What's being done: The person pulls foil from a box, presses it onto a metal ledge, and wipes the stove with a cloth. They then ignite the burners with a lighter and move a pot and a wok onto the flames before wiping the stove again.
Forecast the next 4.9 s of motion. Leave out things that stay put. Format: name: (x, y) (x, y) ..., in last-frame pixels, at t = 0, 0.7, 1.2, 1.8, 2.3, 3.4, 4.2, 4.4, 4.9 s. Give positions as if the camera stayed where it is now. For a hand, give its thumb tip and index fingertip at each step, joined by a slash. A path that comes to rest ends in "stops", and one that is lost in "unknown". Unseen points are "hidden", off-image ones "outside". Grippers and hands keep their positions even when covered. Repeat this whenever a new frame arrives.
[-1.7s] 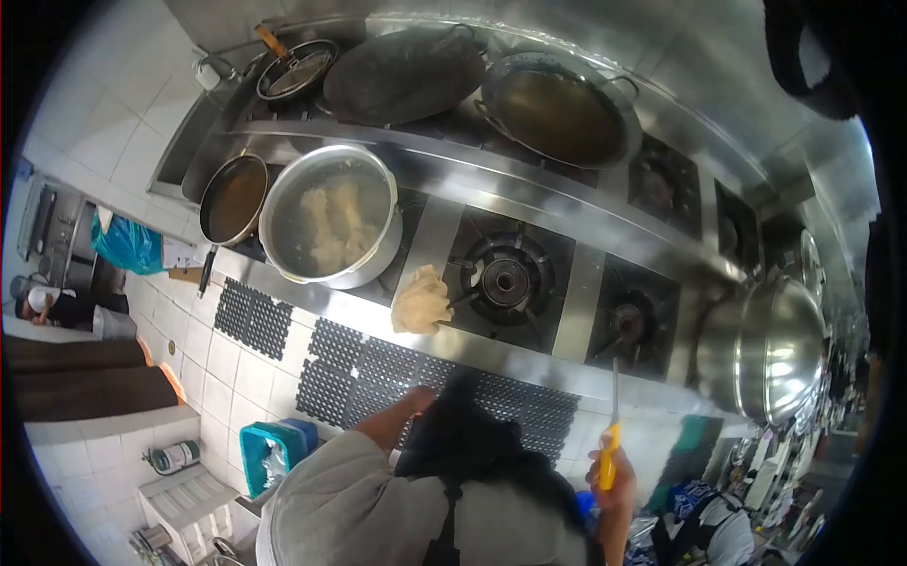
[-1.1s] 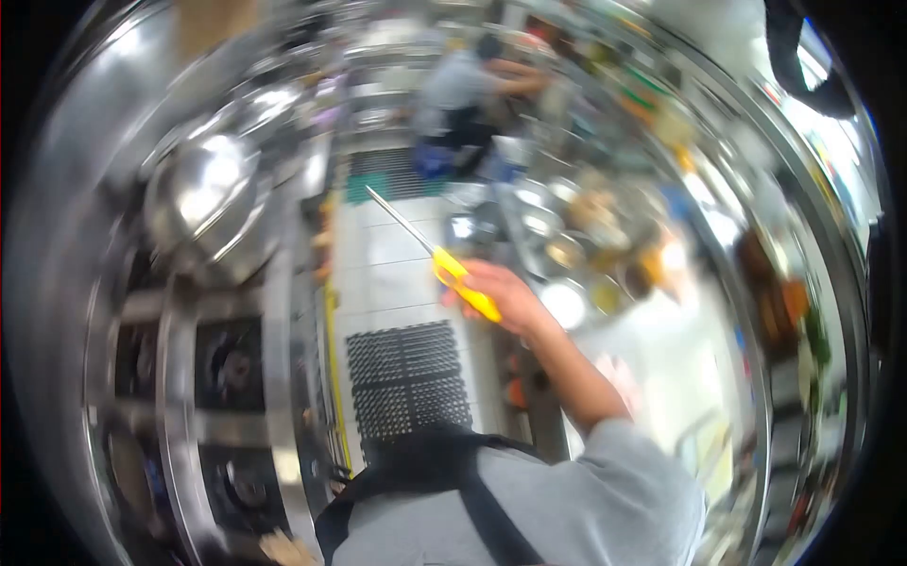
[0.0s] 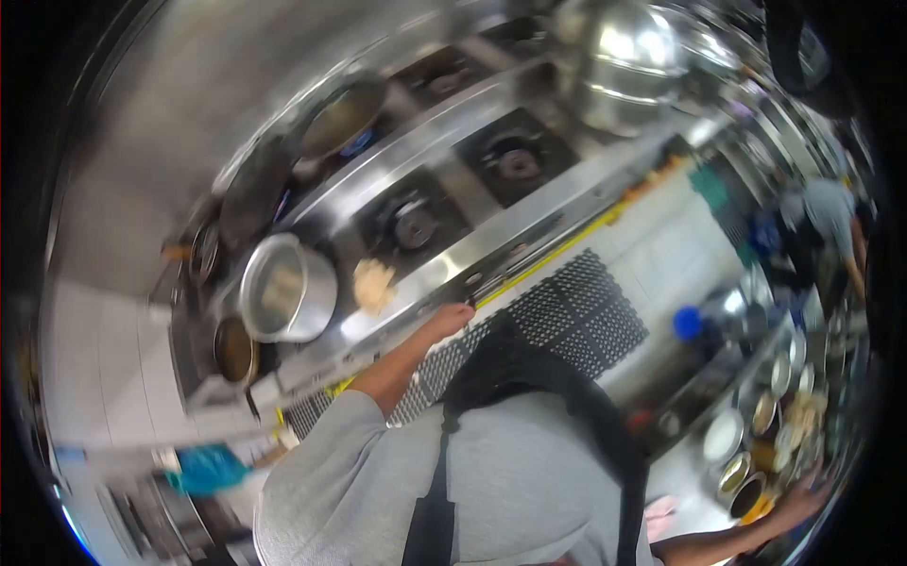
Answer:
steel stockpot with two loop handles: hidden hidden hidden outside outside (551, 538) (602, 139) (565, 92) (502, 44)
left hand: (474, 313)/(474, 314) (367, 336)/(358, 323) (382, 290)/(385, 268) (516, 338)/(537, 318) outside (627, 473)/(595, 475) (495, 75)/(499, 104) (457, 56)/(466, 77) (420, 33)/(428, 38)

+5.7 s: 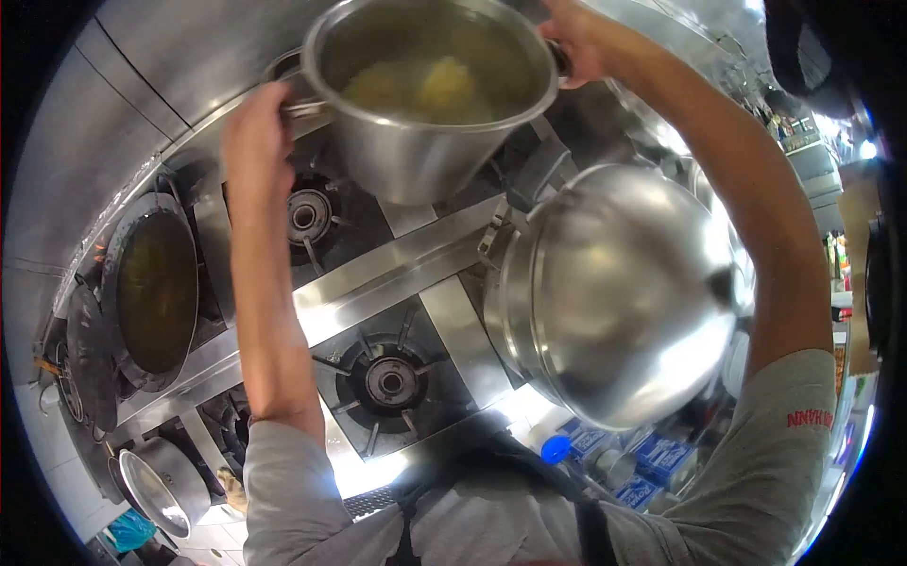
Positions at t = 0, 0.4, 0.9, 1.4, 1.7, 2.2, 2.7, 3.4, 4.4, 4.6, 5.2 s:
steel stockpot with two loop handles: (425, 92) (486, 81) (484, 90) stops
beige cloth: (232, 490) (232, 490) (232, 490) (232, 490) (232, 490) (232, 490) (232, 490) (232, 490) (232, 490) (248, 496) (131, 552)
left hand: (281, 84)/(286, 97) (395, 62)/(395, 74) (396, 80)/(400, 99) (432, 524)/(435, 509) outside outside/(304, 563) (148, 535)/(144, 531) (148, 521)/(141, 515) (255, 505)/(251, 495) (256, 518)/(259, 509) outside
right hand: outside/(515, 48) (569, 9)/(564, 52) outside/(580, 6) outside outside (541, 497)/(540, 487) (305, 528)/(303, 508) (146, 493)/(149, 469) outside outside outside

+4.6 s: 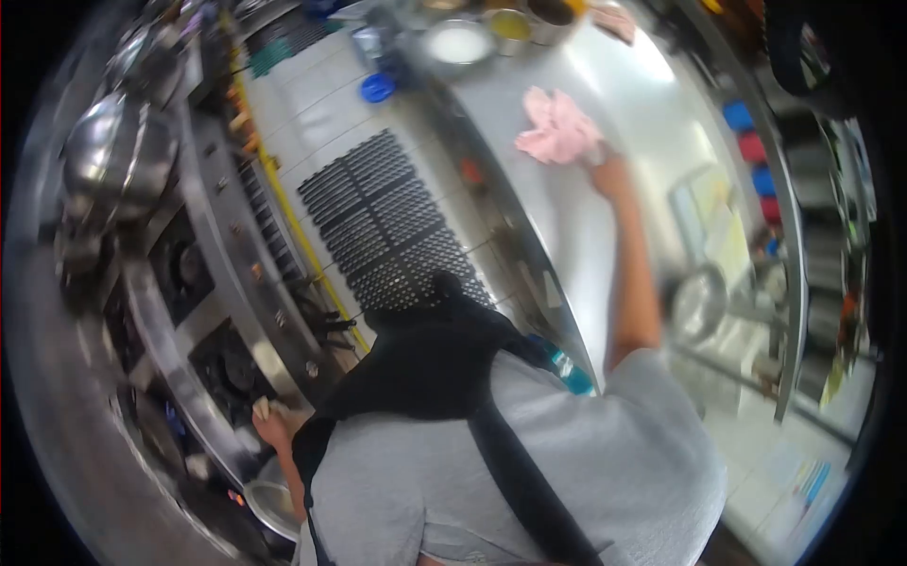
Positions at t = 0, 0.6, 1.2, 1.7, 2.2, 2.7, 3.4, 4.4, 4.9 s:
wide aluminum pot with bones: (275, 502) (275, 502) (275, 502) (286, 516) (275, 509) (208, 451) (134, 313) (91, 330) (90, 337)
beige cloth: (264, 409) outside (366, 520) (350, 526) (336, 530) (271, 503) (163, 385) (106, 368) (103, 373)
pink cloth: (557, 127) (340, 249) (246, 457) (246, 483) (236, 467) (174, 389) (130, 238) (80, 276) (76, 289)
left hand: (273, 410)/(264, 402) outside (354, 546)/(353, 533) (335, 553)/(332, 537) (319, 555)/(316, 538) (240, 518)/(240, 499) (133, 390)/(141, 373) (94, 381)/(97, 374) (92, 384)/(95, 379)
right hand: (576, 156)/(596, 141) (334, 221)/(327, 238) (227, 468)/(234, 459) (235, 497)/(244, 493) (222, 479)/(232, 479) (150, 399)/(165, 401) (100, 243)/(111, 251) (64, 294)/(73, 298) (63, 308)/(72, 308)

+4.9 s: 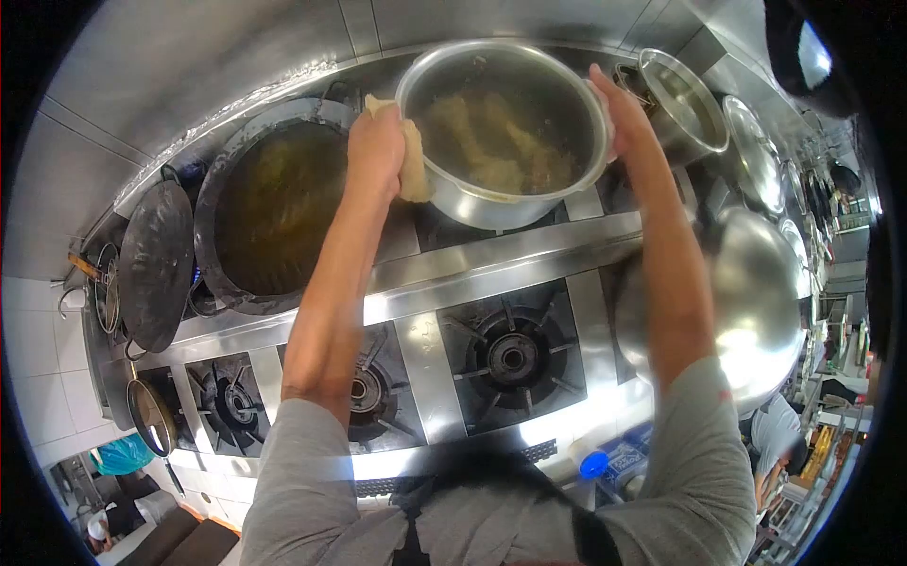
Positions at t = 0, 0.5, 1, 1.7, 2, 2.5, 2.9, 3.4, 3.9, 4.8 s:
yellow long-nosed lighter: hidden hidden hidden hidden hidden hidden hidden hidden outside (527, 499)
beige cloth: (408, 156) (406, 154) (439, 494) outside outside (289, 501) (297, 469) (297, 458) stops
pink cloth: (605, 120) (596, 125) (553, 367) (494, 549) outside outside outside outside outside hidden
left hand: (394, 107)/(406, 110) (385, 110)/(391, 112) (432, 490)/(443, 469) outside outside (302, 505)/(295, 487) (305, 479)/(304, 450) (381, 562)/(396, 546) outside (523, 508)/(534, 498)
right hand: (593, 69)/(577, 86) (600, 78)/(576, 93) (598, 347)/(556, 349) outside/(488, 558) outside outside outside outside outside (558, 542)/(568, 525)

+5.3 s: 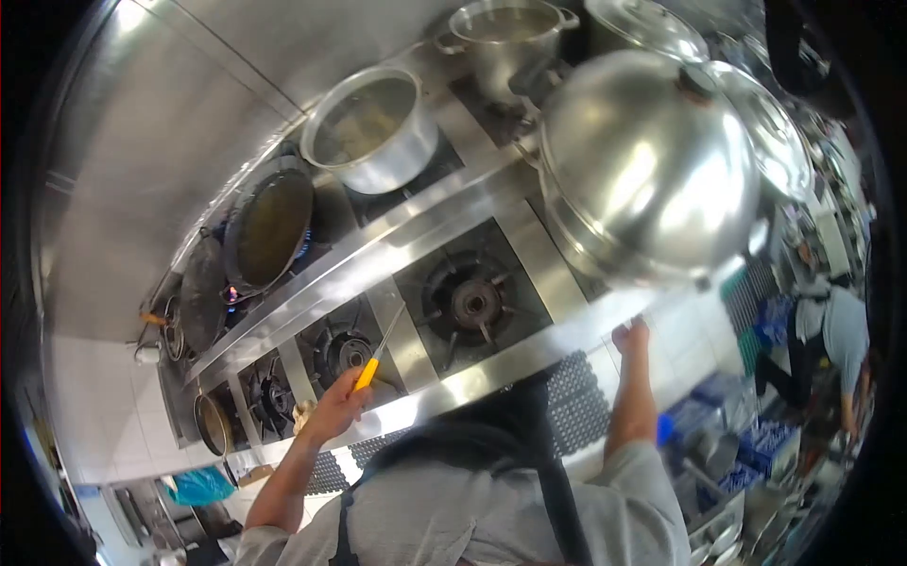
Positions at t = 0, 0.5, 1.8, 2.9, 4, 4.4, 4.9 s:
yellow long-nosed lighter: (371, 366) (422, 227) (470, 171) (389, 372) (375, 228) (389, 213) (419, 366)
left hand: (369, 389)/(369, 370) (411, 224)/(423, 228) (459, 171)/(471, 175) (375, 379)/(390, 376) (370, 225)/(381, 228) (384, 210)/(393, 212) (417, 386)/(411, 364)
right hand: (637, 312)/(629, 310) (631, 306)/(624, 301) (636, 335)/(631, 336) (627, 308)/(624, 303) (517, 370)/(519, 364) (523, 382)/(534, 377) (520, 373)/(520, 367)

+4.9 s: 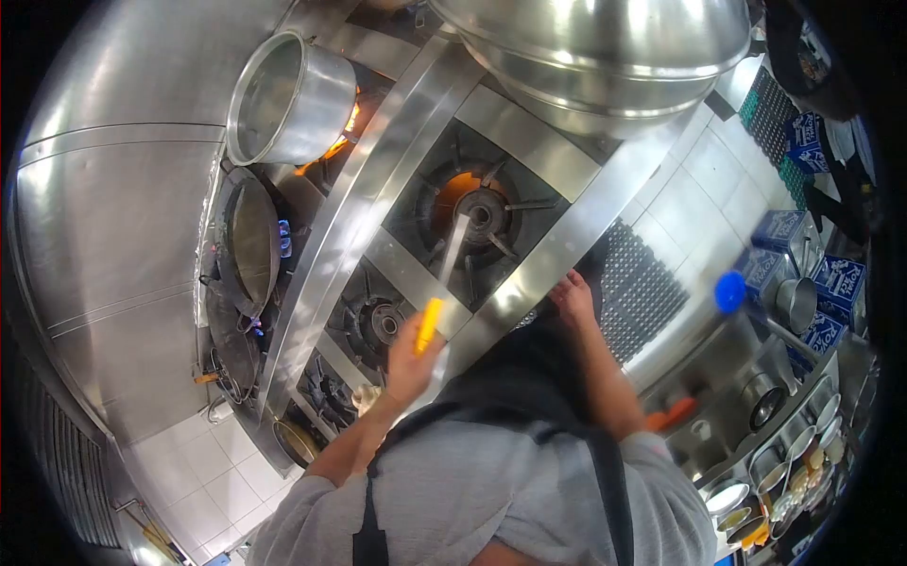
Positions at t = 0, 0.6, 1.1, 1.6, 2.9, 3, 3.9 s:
yellow long-nosed lighter: (432, 311) (468, 325) (472, 329) (477, 332) (474, 337) (472, 341) (580, 373)
left hand: (437, 335)/(423, 313) (470, 352)/(460, 324) (473, 357)/(465, 327) (477, 362)/(468, 333) (474, 368)/(466, 337) (472, 370)/(464, 339) (580, 400)/(593, 361)
right hand: (559, 274)/(557, 267) (562, 272)/(556, 268) (563, 270)/(556, 269) (562, 271)/(555, 269) (563, 270)/(554, 269) (559, 272)/(552, 270) (564, 422)/(585, 391)

